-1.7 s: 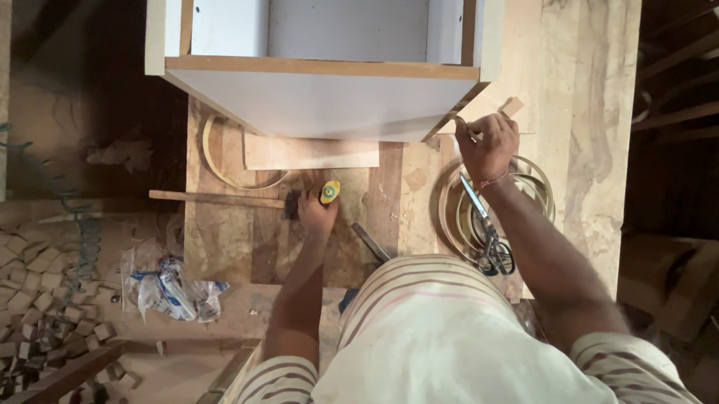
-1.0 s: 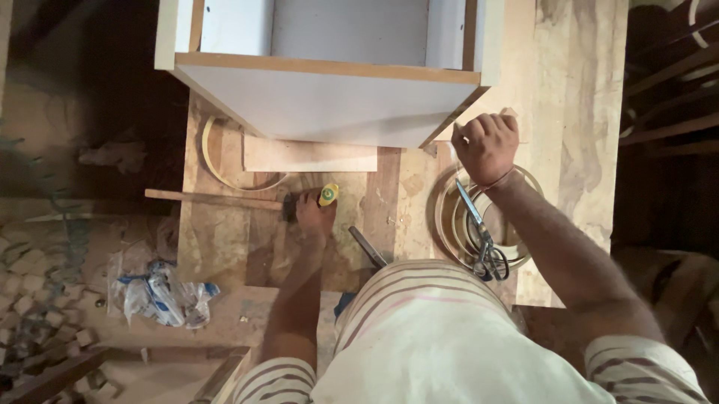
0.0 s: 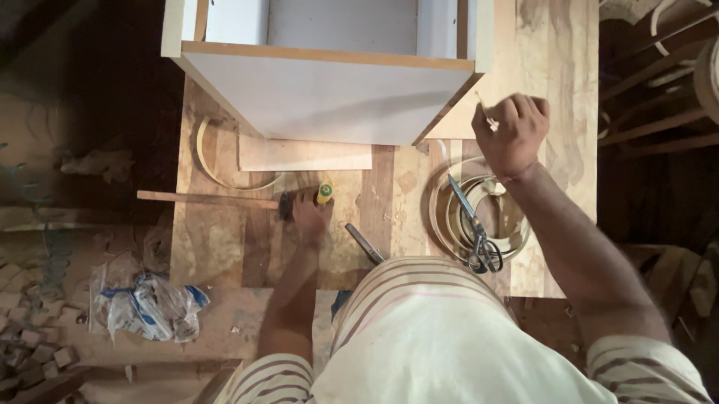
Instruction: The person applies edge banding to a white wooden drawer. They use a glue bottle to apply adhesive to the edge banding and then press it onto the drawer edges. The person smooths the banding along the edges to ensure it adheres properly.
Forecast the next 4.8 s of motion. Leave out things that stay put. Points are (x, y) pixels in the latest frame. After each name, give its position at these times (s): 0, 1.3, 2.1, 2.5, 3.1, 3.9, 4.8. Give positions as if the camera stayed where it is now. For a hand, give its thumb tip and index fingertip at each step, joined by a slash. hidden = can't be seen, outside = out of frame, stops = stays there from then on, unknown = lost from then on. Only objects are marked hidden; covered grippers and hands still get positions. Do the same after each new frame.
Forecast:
long curved edge banding strip: (209, 173) (209, 173) (209, 173) (209, 173) (209, 173) (243, 181) (261, 198)
small edge banding offcut: (482, 103) hidden hidden (436, 246) stops
yellow glue bottle with green cap: (325, 193) (353, 236) stops
left hand: (331, 199)/(319, 189) (349, 271)/(333, 258) (325, 244)/(309, 237) (248, 178)/(241, 175) (242, 156)/(233, 156) (245, 158)/(232, 161) (253, 153)/(249, 156)
right hand: (482, 106)/(492, 118) (477, 229)/(481, 226) (454, 225)/(457, 219) (457, 220)/(458, 220) (464, 258)/(468, 262) (464, 265)/(467, 269) (466, 266)/(471, 274)

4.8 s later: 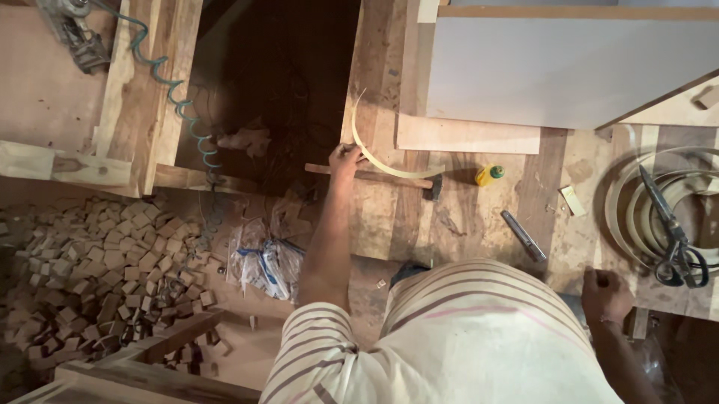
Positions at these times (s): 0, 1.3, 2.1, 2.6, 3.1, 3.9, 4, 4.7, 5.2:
long curved edge banding strip: (377, 165) (587, 197) (683, 212) (711, 169) (655, 166) (635, 143) (635, 135) (625, 88) (652, 68)
left hand: (360, 143)/(356, 147) (498, 153)/(502, 134) (494, 169)/(489, 148) (557, 178)/(548, 152) (549, 183)/(545, 158) (556, 169)/(540, 150) (558, 168)/(542, 148) (531, 116)/(511, 95) (569, 42)/(571, 7)
right hand: (587, 264)/(593, 275) (714, 218)/outside (656, 204)/(656, 188) (607, 189)/(604, 176) (599, 138)/(600, 134) (574, 114)/(574, 111) (571, 110)/(571, 108) (573, 89)/(567, 89) (568, 87)/(565, 86)

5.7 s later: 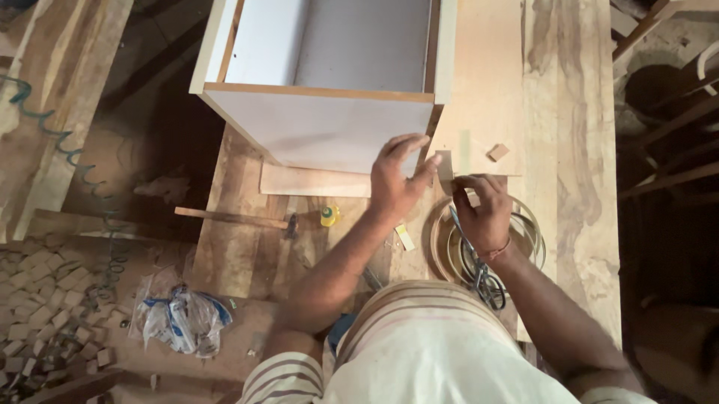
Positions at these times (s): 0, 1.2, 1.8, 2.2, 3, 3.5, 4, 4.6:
long curved edge banding strip: (446, 174) (456, 212) (458, 204) (443, 154) (452, 136) (448, 144) stops
left hand: (438, 156)/(426, 138) (446, 222)/(426, 198) (445, 189)/(428, 178) (442, 149)/(411, 113) (448, 122)/(448, 102) (451, 121)/(448, 106) (451, 122)/(448, 109) (450, 122)/(451, 111)
right hand: (458, 186)/(459, 181) (479, 228)/(492, 186) (442, 208)/(449, 199) (451, 163)/(455, 158) (457, 145)/(460, 141) (456, 142)/(458, 138) stops

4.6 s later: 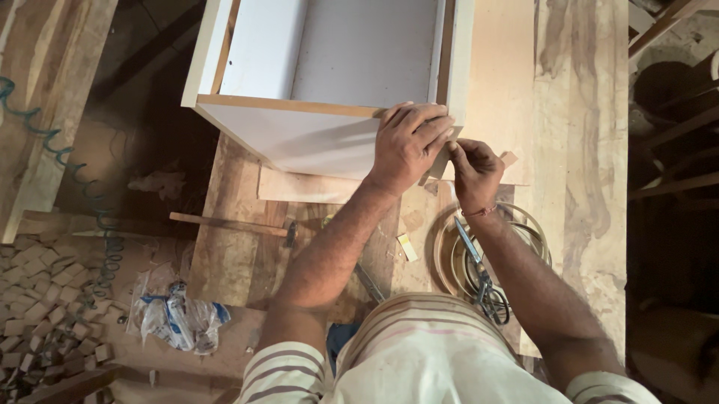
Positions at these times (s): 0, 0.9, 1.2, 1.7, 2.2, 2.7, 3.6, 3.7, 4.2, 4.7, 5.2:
left hand: (449, 131)/(450, 120) (450, 131)/(446, 125) (449, 131)/(445, 127) (444, 134)/(446, 122) (448, 135)/(452, 126) (450, 132)/(451, 125) (441, 139)/(446, 110) (442, 138)/(445, 110) (449, 141)/(446, 115) (449, 138)/(446, 111) (448, 139)/(446, 103)

